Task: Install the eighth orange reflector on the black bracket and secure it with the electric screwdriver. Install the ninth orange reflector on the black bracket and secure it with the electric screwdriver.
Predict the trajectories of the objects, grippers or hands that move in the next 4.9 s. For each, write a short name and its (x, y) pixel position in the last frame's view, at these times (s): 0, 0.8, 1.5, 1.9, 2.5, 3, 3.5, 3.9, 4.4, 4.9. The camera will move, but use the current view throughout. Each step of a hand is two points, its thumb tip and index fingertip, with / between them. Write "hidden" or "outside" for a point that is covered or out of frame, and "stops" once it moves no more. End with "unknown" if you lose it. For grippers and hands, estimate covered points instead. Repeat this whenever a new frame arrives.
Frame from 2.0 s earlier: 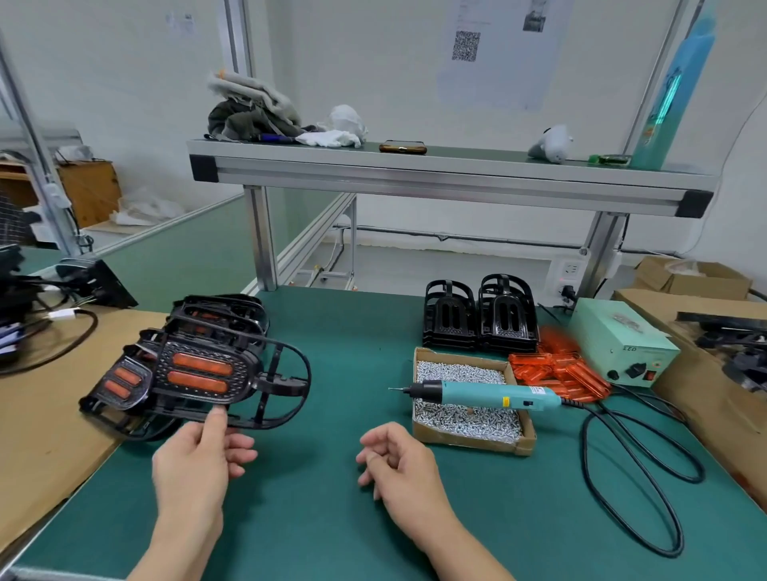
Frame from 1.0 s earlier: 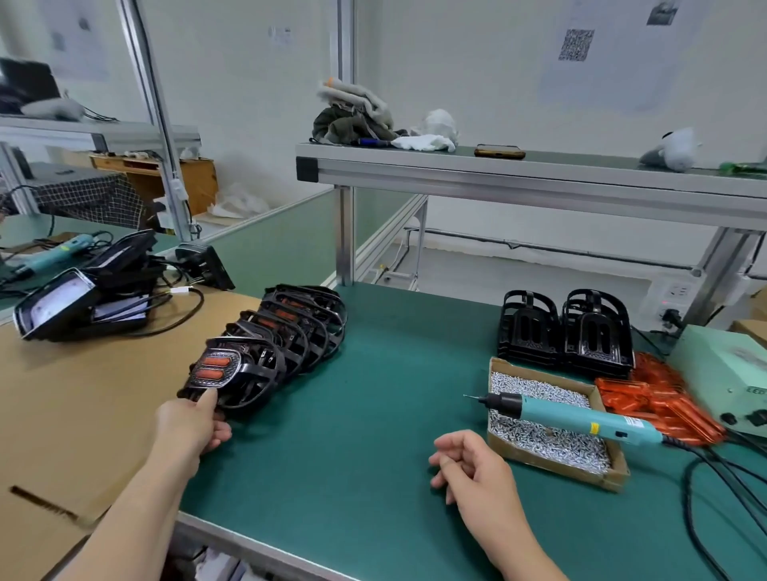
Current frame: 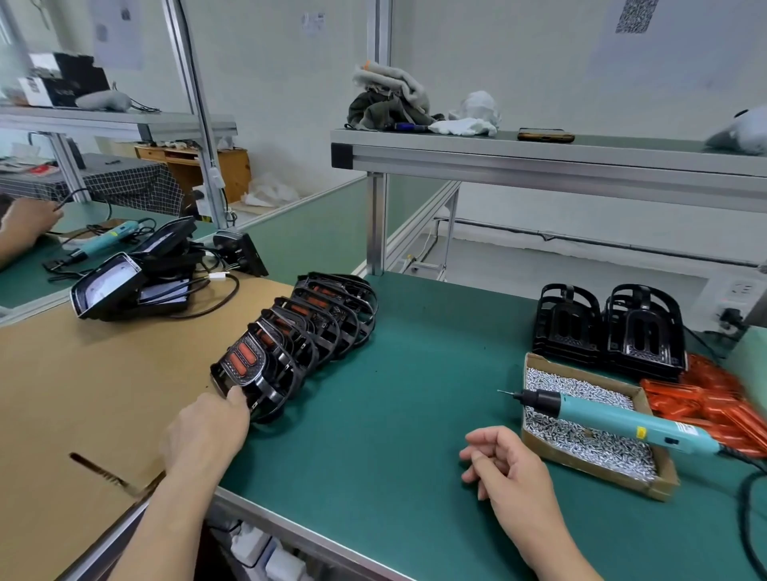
black bracket with orange reflector: (254, 369) (277, 352) (288, 345) stops
left hand: (233, 380)/(212, 411) (330, 373)/(302, 344) (347, 370)/(302, 327) (356, 375)/(293, 329) (459, 405)/(431, 368) (485, 423)/(480, 449) (486, 422)/(472, 452) (488, 421)/(479, 446) (483, 417)/(479, 441) (482, 416)/(479, 440)
right hand: (476, 459)/(467, 448) (471, 459)/(463, 450) (471, 458)/(462, 448) (472, 458)/(463, 447) (476, 456)/(468, 442) (488, 454)/(483, 432) (599, 369)/(608, 344) (672, 349)/(693, 349) (681, 368)/(692, 367) (678, 362)/(684, 356)

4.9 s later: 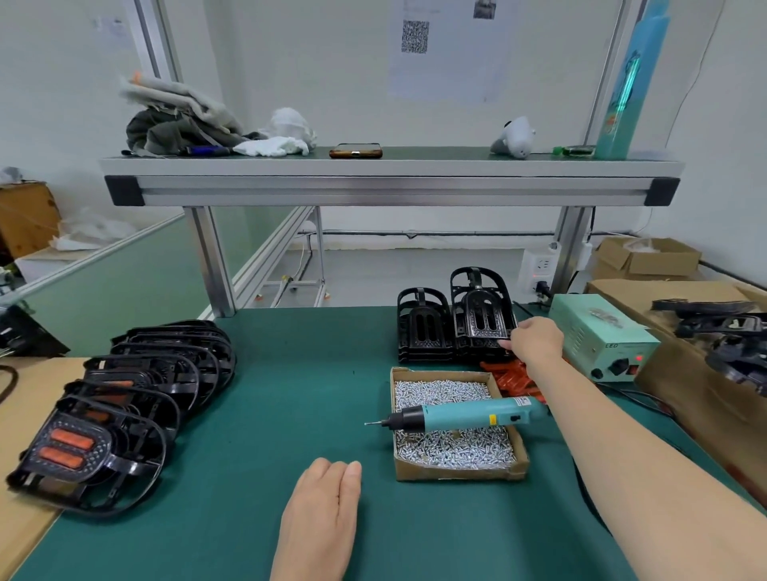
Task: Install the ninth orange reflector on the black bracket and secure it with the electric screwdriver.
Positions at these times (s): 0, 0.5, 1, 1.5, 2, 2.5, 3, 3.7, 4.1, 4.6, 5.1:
black plastic bracket: (482, 305) (468, 294) (399, 359) (366, 417) (413, 451) (407, 468) (397, 502) (391, 518) (405, 531) stops
left hand: (351, 460)/(355, 486) (353, 465)/(355, 490) (391, 495)/(370, 473) (352, 477)/(354, 473) (344, 484)/(354, 466) (349, 511)/(352, 463) (324, 460)/(324, 443) (338, 469)/(344, 454) (353, 479)/(353, 468) (358, 473)/(356, 460) (358, 472)/(356, 458)
right hand: (513, 339)/(517, 332) (501, 334)/(498, 323) (438, 403)/(425, 394) (412, 453)/(397, 445) (449, 440)/(428, 443) (461, 450)/(449, 416) (453, 460)/(433, 431) (450, 464)/(445, 474) (477, 456)/(463, 450) (570, 377)/(575, 361) (579, 392)/(577, 366)

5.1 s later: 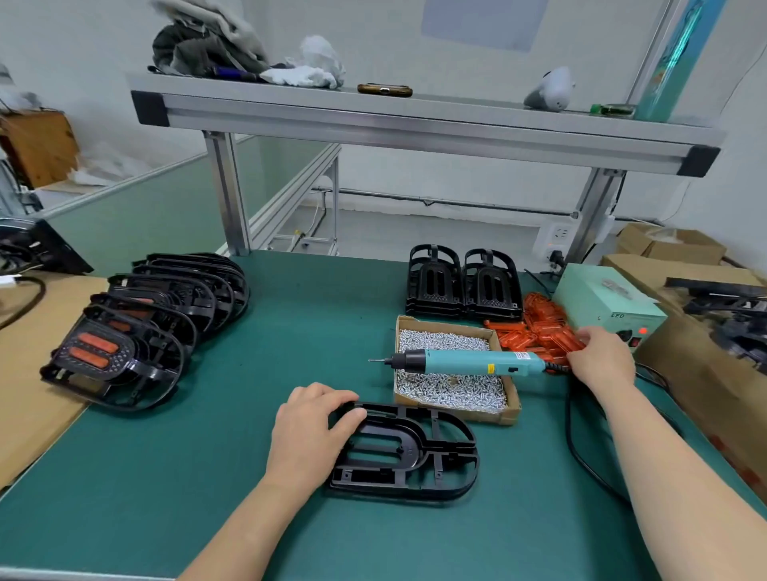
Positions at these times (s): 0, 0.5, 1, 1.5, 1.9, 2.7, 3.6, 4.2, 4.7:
orange reflector: (570, 343) (536, 312) (431, 380) (407, 408) (401, 419) (394, 412) (367, 445) (376, 452) (379, 450)
left hand: (359, 400)/(358, 390) (362, 403)/(358, 384) (364, 407)/(363, 370) (378, 416)/(380, 364) (383, 419)/(384, 375) (382, 421)/(377, 390) (343, 413)/(353, 415) (362, 441)/(370, 417) (361, 440)/(366, 407)
right hand: (578, 357)/(580, 333) (538, 320)/(537, 300) (447, 373)/(427, 365) (419, 388)/(399, 390) (411, 394)/(391, 404) (427, 415)/(416, 396) (398, 433)/(389, 432) (430, 384)/(435, 373) (460, 348)/(457, 357)

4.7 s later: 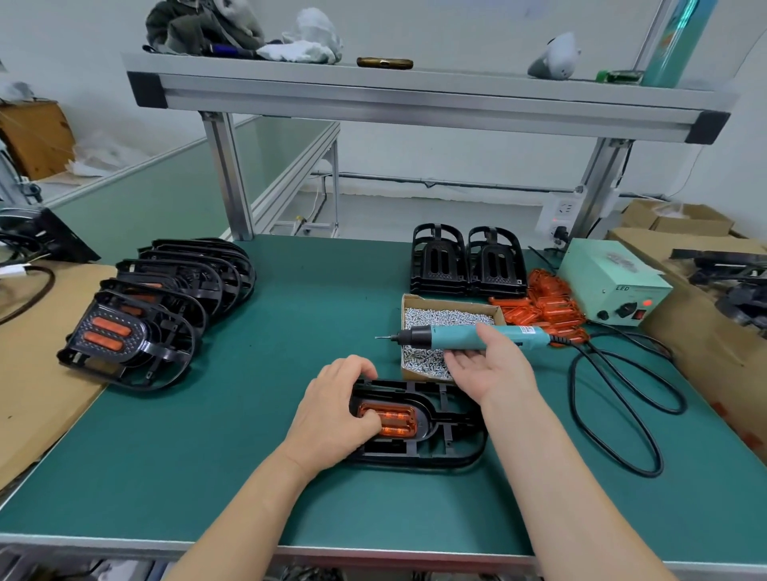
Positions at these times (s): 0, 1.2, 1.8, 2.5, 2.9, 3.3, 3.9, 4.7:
teal electric screwdriver: (471, 338) (519, 334) (531, 330) (534, 331) (535, 334) (532, 333) (514, 311) (481, 305)
small silver screw: hidden hidden (419, 377) (419, 391) (416, 397) (415, 395) (424, 413) hidden
left hand: (371, 413)/(375, 382) (447, 368)/(450, 367) (416, 383)/(418, 373) (415, 396)/(420, 393) (412, 401)/(415, 399) (402, 402)/(410, 403) (390, 423)/(396, 409) (386, 420)/(394, 414)
right hand: (466, 324)/(463, 333) (507, 299)/(506, 302) (513, 292)/(518, 298) (513, 290)/(522, 299) (511, 293)/(520, 301) (511, 296)/(519, 305) (475, 291)/(485, 297) (442, 292)/(453, 301)

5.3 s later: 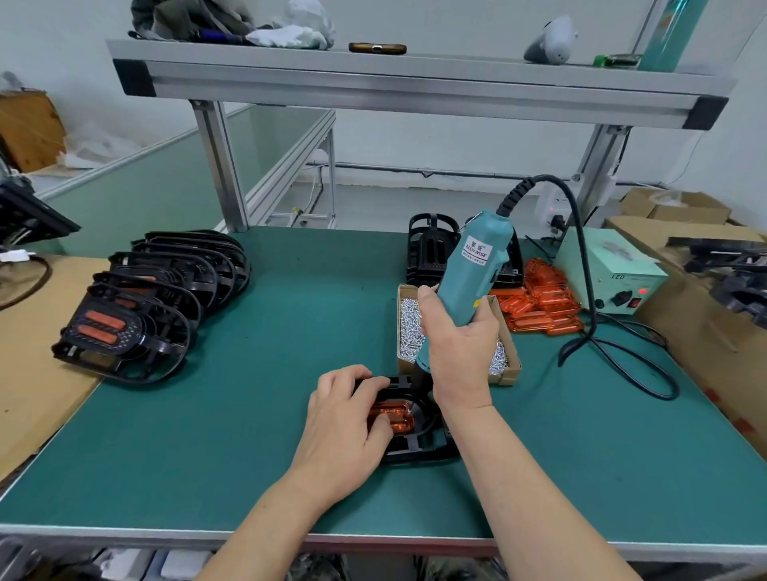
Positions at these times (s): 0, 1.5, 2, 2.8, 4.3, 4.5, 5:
teal electric screwdriver: (463, 294) (532, 331) (529, 339) (526, 338) (505, 332) (501, 332) (491, 334)
left hand: (379, 413)/(385, 380) (391, 406)/(400, 380) (419, 349)/(419, 335) (430, 340)/(435, 349) (396, 388)/(411, 391) (391, 391)/(406, 395) (384, 400)/(392, 397)
right hand: (423, 290)/(434, 298) (529, 290)/(517, 303) (552, 303)/(514, 313) (546, 300)/(513, 313) (514, 288)/(493, 300) (511, 287)/(489, 302) (497, 291)/(478, 306)

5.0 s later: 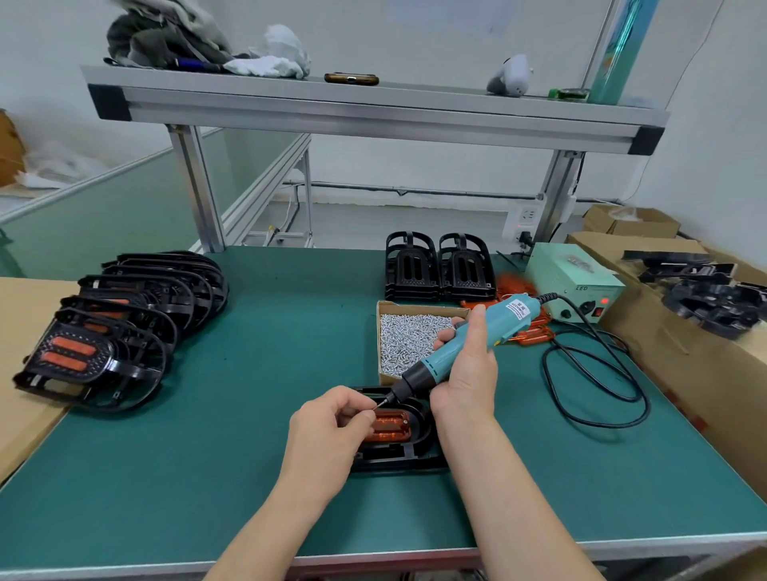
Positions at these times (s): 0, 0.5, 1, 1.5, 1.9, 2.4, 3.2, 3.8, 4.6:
teal electric screwdriver: (467, 346) (460, 346) (449, 337) (448, 333) (442, 313) (419, 309) (412, 304) (397, 305) (404, 306)
small silver screw: (376, 407) (372, 408) (359, 409) (354, 410) (362, 412) hidden hidden hidden hidden
left hand: (367, 415)/(375, 412) (361, 420)/(381, 388) (351, 423)/(365, 385) (380, 425)/(350, 368) (394, 460)/(339, 353) stops
right hand: (472, 304)/(454, 320) (463, 303)/(446, 322) (444, 298)/(431, 316) (444, 293)/(432, 312) (427, 280)/(424, 299) (392, 285)/(396, 300) (380, 285)/(387, 299) (363, 292)/(371, 313) (371, 292)/(380, 310)

